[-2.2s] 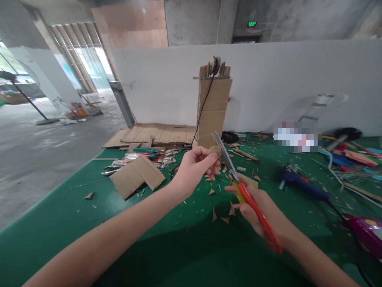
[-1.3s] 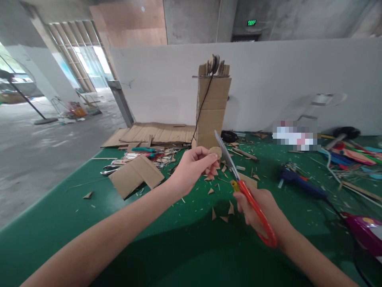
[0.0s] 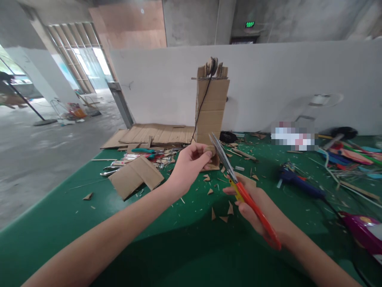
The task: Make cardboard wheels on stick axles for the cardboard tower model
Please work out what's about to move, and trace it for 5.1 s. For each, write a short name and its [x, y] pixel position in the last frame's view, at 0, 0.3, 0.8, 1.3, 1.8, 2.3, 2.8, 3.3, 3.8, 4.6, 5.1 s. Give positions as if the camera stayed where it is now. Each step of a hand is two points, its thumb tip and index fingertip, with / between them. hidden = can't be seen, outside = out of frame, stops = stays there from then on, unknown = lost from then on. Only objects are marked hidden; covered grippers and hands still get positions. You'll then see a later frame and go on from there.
left hand: [214, 152]/[211, 153] [214, 152]/[213, 155] [216, 154]/[216, 155] [215, 154]/[215, 157] [215, 155]/[215, 157] [214, 155]/[212, 158] [209, 150]/[212, 137] [211, 154]/[206, 140] [213, 153]/[203, 144] [212, 148]/[209, 151] [211, 149]/[208, 148]
right hand: [236, 205]/[226, 178] [236, 206]/[226, 178] [234, 206]/[226, 178] [234, 204]/[227, 196] [239, 208]/[226, 196] [233, 192]/[235, 186] [236, 192]/[231, 177] [238, 194]/[231, 185] [234, 198]/[228, 179] [232, 204]/[225, 184] [235, 194]/[231, 189]

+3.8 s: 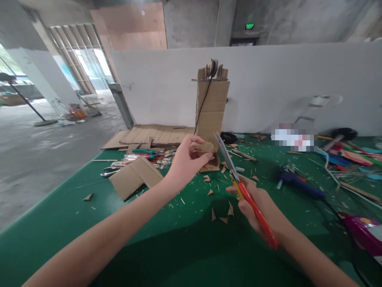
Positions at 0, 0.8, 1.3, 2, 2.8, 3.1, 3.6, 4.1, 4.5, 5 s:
round cardboard wheel: [208, 149] [211, 148] [210, 151] [209, 147] [214, 151] [216, 153] [215, 154] [213, 155] [216, 158] [218, 161]
left hand: [213, 154]/[203, 145] [213, 149]/[210, 152] [211, 150]/[208, 149] [209, 147]/[205, 146] [215, 151]/[213, 155] [217, 153]/[213, 157] [217, 153]/[214, 158] [216, 155]/[213, 160] [219, 159]/[220, 163] [220, 161]/[219, 168]
right hand: [234, 199]/[228, 180] [232, 205]/[225, 185] [236, 195]/[231, 190] [236, 195]/[234, 196] [233, 200]/[235, 201] [233, 198]/[234, 199] [231, 199]/[235, 199] [232, 202]/[229, 187] [234, 207]/[228, 190] [233, 205]/[236, 201]

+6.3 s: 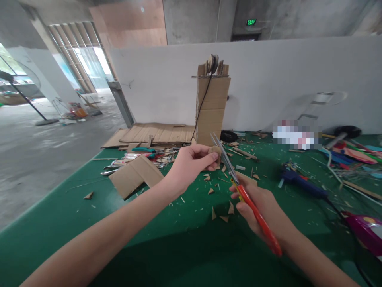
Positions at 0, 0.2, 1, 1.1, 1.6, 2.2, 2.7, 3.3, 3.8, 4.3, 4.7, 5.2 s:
left hand: [220, 155]/[219, 161] [221, 156]/[220, 162] [219, 155]/[218, 167] [219, 155]/[218, 167] [219, 157]/[212, 170] [220, 158]/[215, 169] [217, 152]/[216, 163] [221, 156]/[219, 164] [221, 156]/[218, 166] [218, 156]/[211, 165] stops
right hand: [234, 201]/[230, 183] [234, 200]/[230, 188] [232, 203]/[231, 192] [231, 203]/[233, 198] [234, 209]/[227, 181] [232, 204]/[230, 180] [240, 208]/[226, 180] [234, 206]/[228, 181] [237, 209]/[229, 179] [238, 220]/[226, 186] [237, 211]/[236, 205] [234, 209]/[231, 174]

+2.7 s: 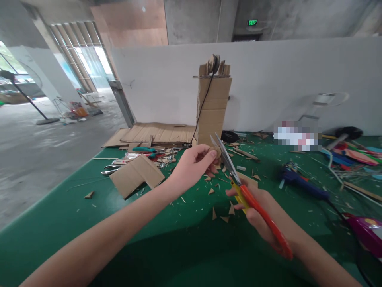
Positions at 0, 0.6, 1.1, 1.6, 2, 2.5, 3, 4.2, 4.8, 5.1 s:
red and yellow scissors: [245, 195] [244, 194] [244, 193] [243, 196] [243, 195] [243, 195] [251, 186] [252, 182] [263, 172] [255, 175]
round cardboard wheel: [215, 154] [217, 156] [218, 156] [215, 157] [216, 158] [215, 158] [215, 156] [213, 154] [204, 157] [205, 158]
left hand: [218, 152]/[217, 163] [222, 156]/[220, 164] [222, 157]/[219, 166] [220, 156]/[212, 165] [221, 157]/[211, 166] [220, 159]/[212, 165] [220, 160]/[211, 163] [214, 159]/[211, 153] [199, 168]/[202, 161] [192, 167]/[194, 163]
right hand: [241, 209]/[227, 181] [236, 207]/[229, 182] [238, 210]/[230, 180] [240, 220]/[227, 186] [238, 212]/[237, 205] [235, 210]/[232, 174] [243, 193]/[236, 182] [241, 185]/[238, 172] [252, 172]/[256, 167] [255, 178]/[262, 166]

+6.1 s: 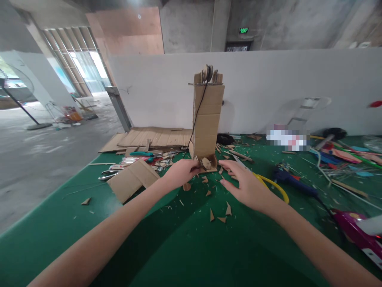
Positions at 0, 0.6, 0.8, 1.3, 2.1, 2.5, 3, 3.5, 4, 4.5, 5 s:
round cardboard wheel: [206, 163] hidden hidden hidden hidden hidden hidden hidden [212, 169] [224, 175] [223, 174]
round cardboard wheel: hidden [214, 175] [215, 176] [216, 178] [212, 179] [214, 179] [215, 179] [226, 172] [214, 186] stops
thin axle stick: hidden [207, 176] [207, 176] [209, 179] [209, 181] [210, 182] [210, 180] [206, 173] [217, 167] [221, 170] [224, 173]
left hand: [198, 170]/[199, 173] [202, 175]/[201, 180] [203, 176]/[202, 181] [203, 179]/[202, 183] [200, 178]/[200, 182] [202, 180]/[201, 184] [217, 189]/[220, 176] [210, 180]/[210, 169] [213, 176]/[216, 164] [226, 186]/[226, 167] [218, 169]/[223, 165]
right hand: [224, 180]/[218, 162] [219, 186]/[215, 165] [218, 187]/[215, 166] [218, 188]/[215, 173] [217, 191]/[211, 175] [218, 190]/[216, 166] [219, 186]/[215, 172] [228, 173]/[224, 165] [217, 186]/[214, 171] [220, 183]/[221, 176] [227, 180]/[224, 181]

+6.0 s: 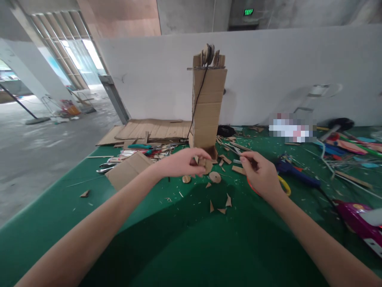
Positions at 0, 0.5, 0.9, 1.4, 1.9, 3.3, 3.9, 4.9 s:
round cardboard wheel: [205, 165] [202, 180] [202, 181] [202, 181] [201, 182] hidden hidden hidden
thin axle stick: [240, 156] [225, 161] [203, 172] [200, 174] hidden hidden hidden hidden
left hand: [207, 169]/[212, 160] [204, 185]/[204, 177] [203, 191]/[199, 174] [201, 187]/[196, 179] [200, 187]/[196, 181] [201, 167]/[202, 166] [201, 172]/[203, 168] [199, 170]/[201, 163]
right hand: [242, 158]/[239, 157] [232, 159]/[229, 162] [212, 145]/[218, 164] [207, 151]/[210, 167] [200, 157]/[205, 173] [215, 176]/[214, 178] [214, 176]/[211, 182] [213, 178]/[208, 175]

